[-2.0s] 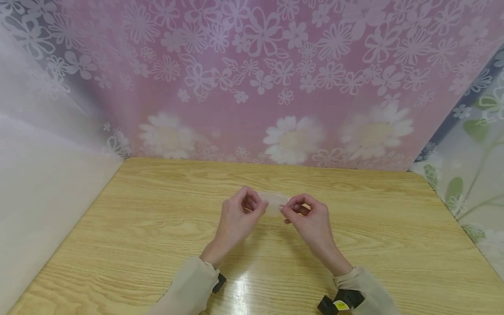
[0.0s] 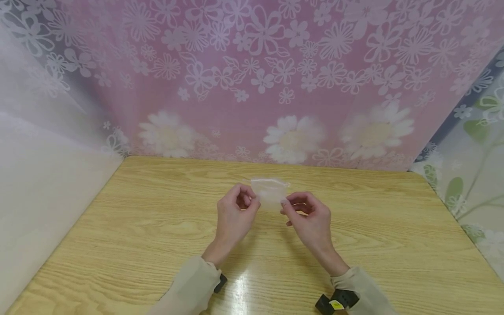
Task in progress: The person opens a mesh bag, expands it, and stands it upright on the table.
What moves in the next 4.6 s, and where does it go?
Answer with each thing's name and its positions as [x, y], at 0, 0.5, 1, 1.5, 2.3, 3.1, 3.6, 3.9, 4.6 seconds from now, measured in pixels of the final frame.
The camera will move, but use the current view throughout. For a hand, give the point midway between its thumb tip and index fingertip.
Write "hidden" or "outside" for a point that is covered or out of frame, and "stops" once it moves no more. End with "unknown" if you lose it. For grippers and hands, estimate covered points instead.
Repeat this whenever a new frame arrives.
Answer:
left hand: [262, 198] [268, 199] [268, 199] [271, 201] [266, 200] [274, 202] [266, 196] [268, 198] [271, 199]

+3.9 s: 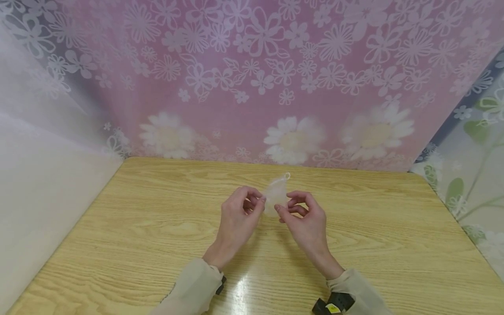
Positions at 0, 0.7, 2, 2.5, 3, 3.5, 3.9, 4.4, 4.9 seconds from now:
small white mesh drawstring bag: [275, 196] [277, 197] [275, 186] [269, 189] [270, 195] [272, 193] [273, 192] [269, 187] [276, 181]

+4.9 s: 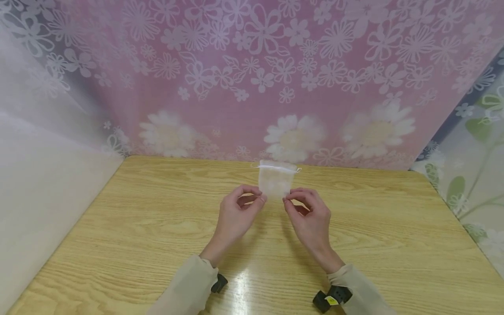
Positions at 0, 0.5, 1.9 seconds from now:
small white mesh drawstring bag: [276, 179] [273, 181] [274, 202]
left hand: [269, 195] [266, 192] [264, 205]

